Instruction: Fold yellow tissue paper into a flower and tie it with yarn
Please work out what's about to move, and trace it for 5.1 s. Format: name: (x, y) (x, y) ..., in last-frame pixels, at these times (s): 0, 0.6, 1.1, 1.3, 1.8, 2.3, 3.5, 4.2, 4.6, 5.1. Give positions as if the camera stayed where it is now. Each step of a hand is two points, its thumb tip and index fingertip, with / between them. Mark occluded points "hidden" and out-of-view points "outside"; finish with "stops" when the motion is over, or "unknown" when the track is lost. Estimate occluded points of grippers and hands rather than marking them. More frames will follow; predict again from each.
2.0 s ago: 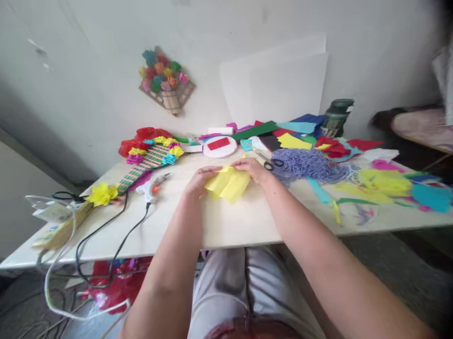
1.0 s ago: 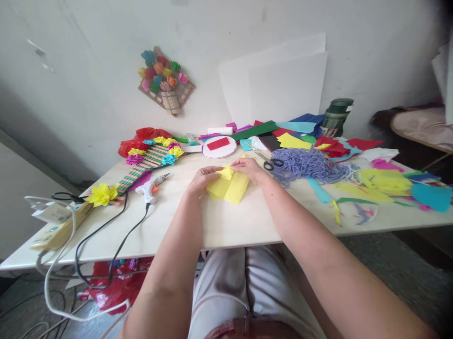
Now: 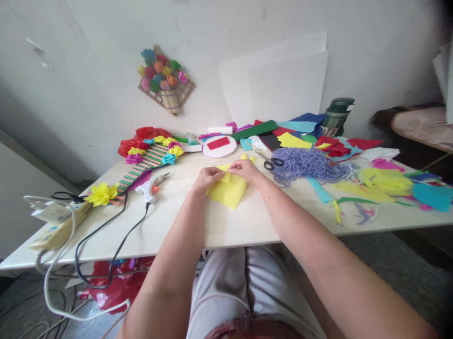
yellow tissue paper: (227, 187) (229, 185) (229, 184) (228, 187) (228, 187) (228, 185) (231, 187) (227, 184) (226, 178) (227, 180)
left hand: (225, 174)/(224, 176) (223, 174)/(220, 177) (217, 167)/(217, 176) (223, 171)/(222, 177) (226, 175)/(222, 178) (226, 176)/(220, 178) (228, 182)/(226, 181) (226, 176)/(222, 176) (220, 169)/(219, 171) (220, 168)/(218, 173)
right hand: (228, 172)/(230, 171) (230, 168)/(233, 168) (232, 167)/(234, 167) (229, 170)/(231, 170) (228, 169)/(231, 172) (237, 157)/(232, 165) (229, 168)/(231, 170) (230, 162)/(229, 165) (228, 167)/(230, 167) (228, 170)/(229, 170)

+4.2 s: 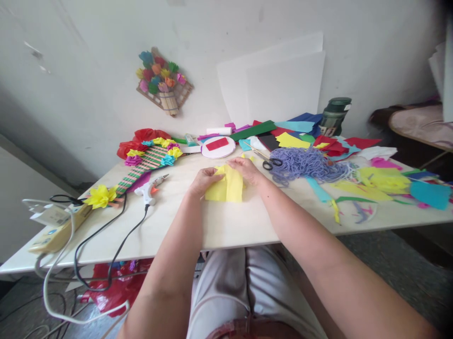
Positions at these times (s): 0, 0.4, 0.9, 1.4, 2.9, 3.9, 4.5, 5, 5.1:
left hand: (224, 177)/(221, 177) (219, 170)/(218, 171) (218, 169)/(217, 174) (219, 169)/(216, 173) (221, 168)/(219, 174) (215, 167)/(215, 172) stops
right hand: (229, 163)/(228, 166) (227, 167)/(228, 168) (227, 170)/(228, 170) (226, 170)/(228, 168) (222, 179)/(223, 174) (227, 168)/(222, 164) (230, 170)/(222, 167) stops

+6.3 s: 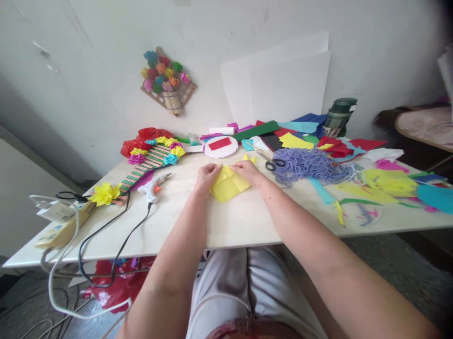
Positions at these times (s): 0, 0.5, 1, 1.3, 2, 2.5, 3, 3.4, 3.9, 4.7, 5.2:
left hand: (223, 166)/(221, 172) (225, 169)/(222, 173) (223, 169)/(223, 173) (224, 169)/(224, 172) (223, 169)/(221, 173) (225, 170)/(223, 173) (223, 167)/(222, 173) (223, 169)/(222, 175) (225, 171)/(221, 174) (224, 167)/(219, 174) (214, 162)/(213, 168)

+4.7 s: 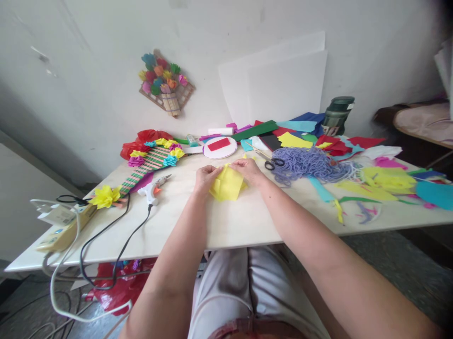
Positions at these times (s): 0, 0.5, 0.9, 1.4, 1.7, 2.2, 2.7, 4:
left hand: (223, 168)/(218, 174) (213, 162)/(212, 169) (214, 164)/(214, 171) (212, 163)/(213, 171) (214, 164)/(215, 171) (214, 164)/(215, 170) (215, 163)/(215, 170) (219, 166)/(218, 169)
right hand: (230, 165)/(229, 167) (229, 165)/(231, 168) (227, 168)/(230, 171) (229, 165)/(225, 164) stops

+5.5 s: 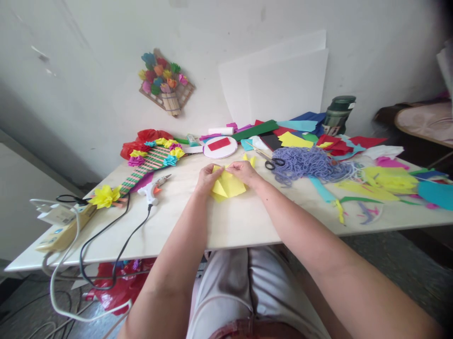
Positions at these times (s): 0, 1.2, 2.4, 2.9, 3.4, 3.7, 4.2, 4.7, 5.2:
yellow tissue paper: (228, 184) (228, 181) (223, 171) (224, 174) (226, 176) (226, 177) stops
left hand: (224, 169)/(223, 170) (218, 163)/(216, 171) (211, 163)/(208, 165) (212, 164)/(214, 164) (216, 169)/(213, 169) stops
right hand: (226, 170)/(226, 173) (228, 166)/(231, 171) (229, 166)/(233, 168) (232, 167)/(234, 167) (234, 168)/(233, 168) stops

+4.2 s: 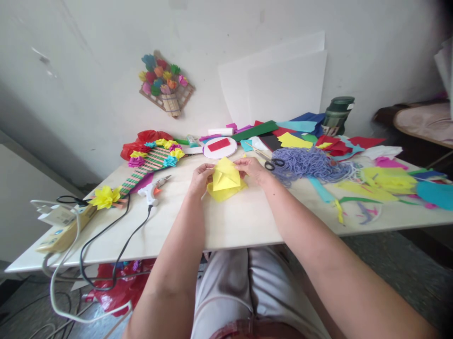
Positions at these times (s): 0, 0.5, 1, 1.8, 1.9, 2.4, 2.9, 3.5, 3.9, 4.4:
yellow tissue paper: (226, 177) (226, 179) (226, 180) (227, 181) (227, 181) (227, 182) (227, 182) (227, 183) stops
left hand: (216, 171)/(215, 168) (215, 170)/(214, 168) (215, 170)/(213, 168) (219, 169)/(214, 170) (220, 170)/(214, 168) (220, 169)/(218, 166) (221, 169)/(219, 168) (223, 170)/(221, 169) (224, 172)/(223, 169) (225, 173)/(222, 175)

